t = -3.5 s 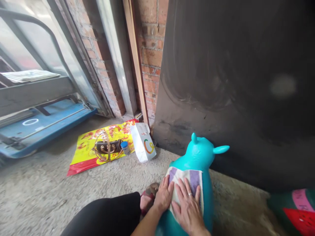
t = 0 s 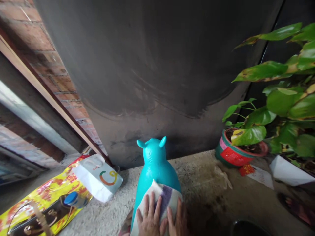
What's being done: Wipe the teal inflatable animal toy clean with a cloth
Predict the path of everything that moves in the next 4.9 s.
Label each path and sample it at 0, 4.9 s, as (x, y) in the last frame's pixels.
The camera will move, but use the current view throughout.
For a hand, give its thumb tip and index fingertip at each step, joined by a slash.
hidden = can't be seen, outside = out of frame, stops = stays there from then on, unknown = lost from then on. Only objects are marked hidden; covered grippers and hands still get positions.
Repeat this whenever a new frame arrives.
white cloth with purple stripes: (160, 208) (155, 183)
left hand: (162, 216)/(159, 197) (146, 184)/(143, 178)
right hand: (168, 209)/(176, 196) (154, 197)/(151, 184)

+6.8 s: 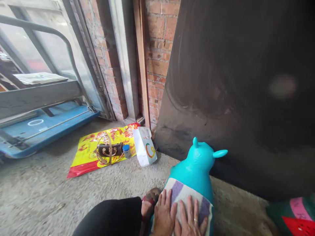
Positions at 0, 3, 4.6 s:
white cloth with purple stripes: (184, 206) (188, 212) (191, 186)
left hand: (174, 204)/(170, 191) (178, 210)/(180, 195) (188, 194)/(186, 180)
right hand: (179, 218)/(181, 203) (190, 231)/(199, 220) (196, 189)/(207, 184)

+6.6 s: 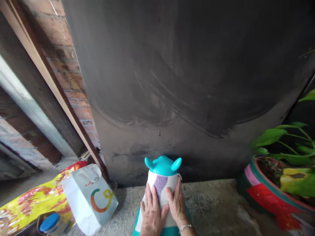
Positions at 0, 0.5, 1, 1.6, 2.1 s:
white cloth with purple stripes: (161, 195) (164, 233) outside outside outside
left hand: (162, 204)/(152, 187) outside/(154, 233) outside/(152, 235) outside outside/(156, 232)
right hand: (168, 188)/(178, 177) outside/(186, 224) outside/(184, 222) outside outside

